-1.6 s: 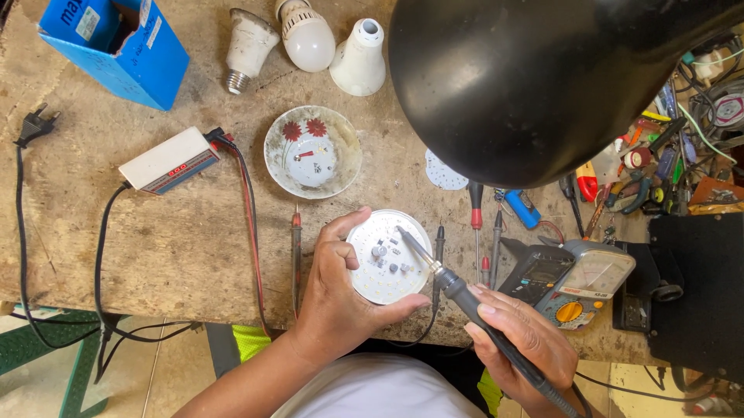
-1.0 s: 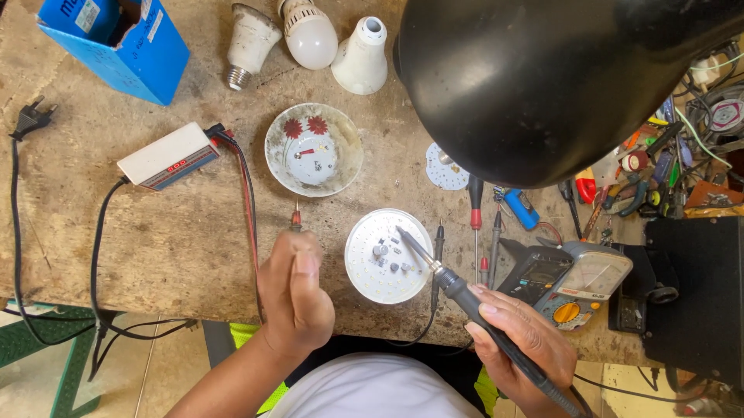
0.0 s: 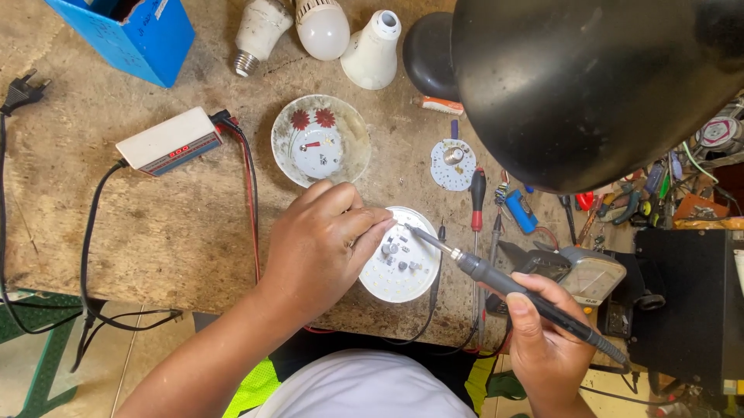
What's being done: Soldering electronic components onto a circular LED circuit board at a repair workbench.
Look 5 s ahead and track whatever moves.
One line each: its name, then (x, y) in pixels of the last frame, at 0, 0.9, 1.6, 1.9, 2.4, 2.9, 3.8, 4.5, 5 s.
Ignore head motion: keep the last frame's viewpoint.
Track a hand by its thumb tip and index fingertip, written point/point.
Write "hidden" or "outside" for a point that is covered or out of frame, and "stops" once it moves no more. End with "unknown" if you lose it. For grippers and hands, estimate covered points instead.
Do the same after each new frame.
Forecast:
soldering iron with grey and black handle: (505, 284) (492, 298) (492, 296) (494, 290) (483, 307) (491, 300) (505, 284) (478, 253) (538, 233)
thin solder wire: (395, 222) (397, 224) hidden hidden hidden hidden hidden (371, 338) hidden
left hand: (391, 220)/(390, 215) (393, 226)/(387, 224) (381, 302)/(337, 257) (393, 310)/(340, 255) (393, 309)/(341, 255) (394, 309)/(342, 256) (397, 309)/(346, 257) (395, 313)/(349, 254) (301, 258)/(312, 279)
right hand: (514, 300)/(517, 279) (498, 316)/(509, 291) (498, 314)/(508, 289) (501, 310)/(509, 287) (481, 325)/(489, 302) (497, 317)/(509, 290) (512, 301)/(517, 278) (475, 267)/(483, 251) (544, 253)/(545, 229)

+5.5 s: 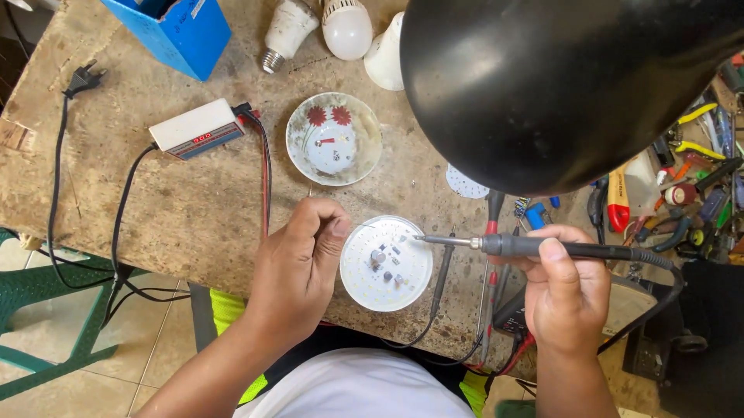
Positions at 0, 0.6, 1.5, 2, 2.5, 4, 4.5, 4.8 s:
soldering iron with grey and black handle: (529, 246) (519, 270) (514, 271) (511, 272) (513, 273) (513, 275) (513, 282) (510, 282)
left hand: (341, 227)/(339, 228) (351, 201)/(355, 197) (374, 223)/(373, 220) (376, 225)/(375, 220) (378, 227)/(376, 223) (384, 316)/(335, 252) stops
right hand: (550, 246)/(532, 237) (536, 275)/(523, 265) (530, 272)/(519, 264) (525, 275)/(515, 266) (528, 275)/(519, 265) (527, 282)/(520, 272) (523, 290)/(525, 278) (517, 291)/(521, 277)

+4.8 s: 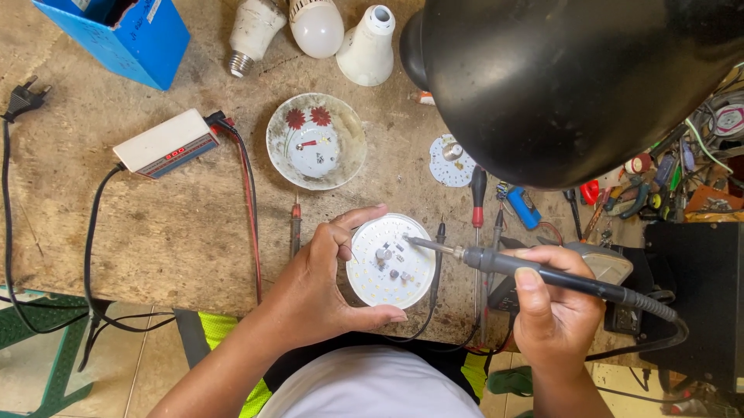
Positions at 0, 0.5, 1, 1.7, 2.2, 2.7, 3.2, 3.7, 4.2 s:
soldering iron with grey and black handle: (513, 266) (513, 266) (512, 271) (489, 311) (483, 316) (482, 316) (514, 287) (516, 273) (517, 267)
thin solder wire: hidden (352, 254) (352, 254) (360, 268) stops
left hand: (400, 318)/(345, 259) (396, 316)/(341, 259) (398, 316)/(341, 259) (415, 321)/(354, 266) stops
right hand: (522, 274)/(521, 260) (522, 274)/(523, 261) (524, 279)/(524, 264) (488, 332)/(495, 304) (481, 334)/(489, 309) (478, 336)/(485, 311) (512, 298)/(514, 275) (521, 282)/(521, 264) (528, 270)/(520, 257)

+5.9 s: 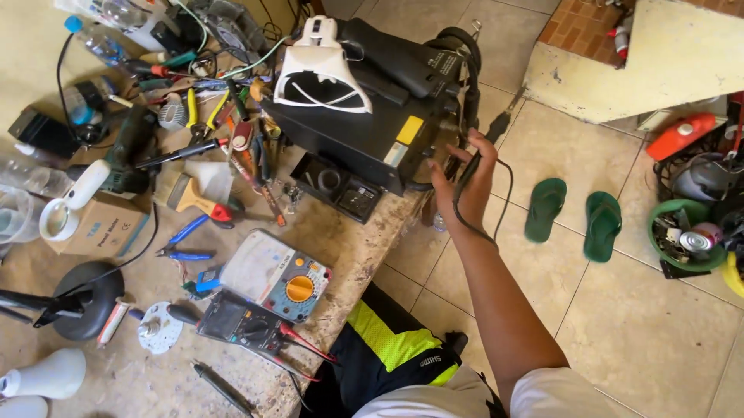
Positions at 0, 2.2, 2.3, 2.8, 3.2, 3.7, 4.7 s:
soldering iron with grey and black handle: (474, 163) (474, 208) (461, 220) (375, 188) (285, 155) (18, 194) outside
white handheld magnifying glass: (70, 207) (70, 207) (70, 207) (70, 207) (70, 207) (66, 206) outside
right hand: (432, 161)/(470, 141) (447, 186)/(460, 176) (447, 207)/(450, 196) (221, 219)/(213, 199) (290, 176)/(296, 136) (50, 224)/(19, 203) outside

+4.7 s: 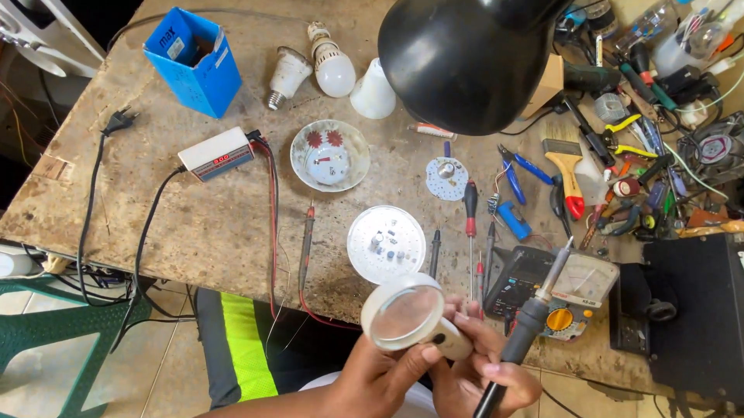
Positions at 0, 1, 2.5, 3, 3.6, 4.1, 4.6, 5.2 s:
soldering iron with grey and black handle: (524, 331) (529, 259) (485, 241) (486, 243) (484, 246) (489, 253) (486, 250) (485, 247)
white handheld magnifying glass: (416, 319) (374, 257) (373, 253) stops
left hand: (435, 350)/(447, 302) (350, 257)/(359, 229) (351, 252)/(360, 226) stops
right hand: (425, 340)/(492, 371) (538, 273)/(541, 255) (496, 241)/(485, 235) (498, 242)/(488, 236) (493, 245)/(484, 240) (499, 254)/(497, 247) (497, 250)/(488, 244) (495, 246)/(484, 239)

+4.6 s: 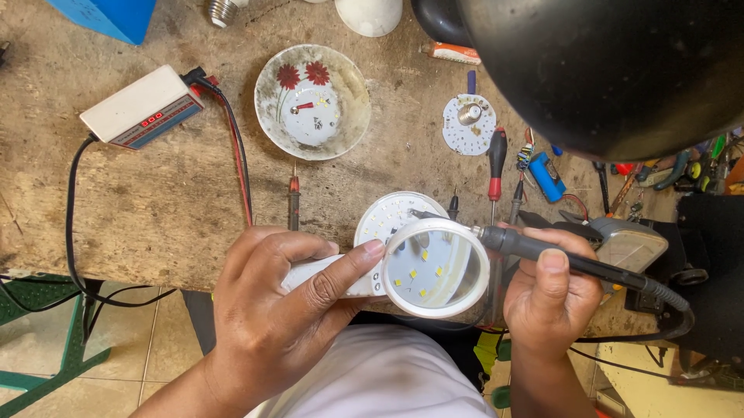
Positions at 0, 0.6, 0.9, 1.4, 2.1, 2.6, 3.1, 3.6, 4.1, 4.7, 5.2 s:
soldering iron with grey and black handle: (532, 248) (531, 245) (533, 244) (531, 245) (551, 248) (554, 247) outside (701, 379) (697, 412) (715, 377) (705, 360)
white handheld magnifying glass: (388, 273) (388, 273) (388, 273) (388, 273) (389, 273) (393, 271) (401, 282) (395, 294) (430, 317) (448, 328) (425, 324)
left hand: (366, 285)/(371, 251) (363, 285)/(371, 251) (361, 282)/(370, 249) (365, 279)/(371, 248) (364, 286)/(373, 249) (371, 281)/(377, 247) (390, 296)/(394, 258) (382, 324)/(399, 264) (410, 324)/(433, 293) (416, 326)/(443, 317) (399, 328)/(415, 310)
right hand: (552, 255)/(532, 236) (549, 249)/(528, 230) (553, 249)/(532, 231) (549, 251)/(529, 230) (571, 259)/(555, 236) (574, 259)/(555, 235) outside (712, 377)/(670, 362) (685, 393)/(698, 381) (708, 374)/(723, 363) (705, 361)/(719, 352)

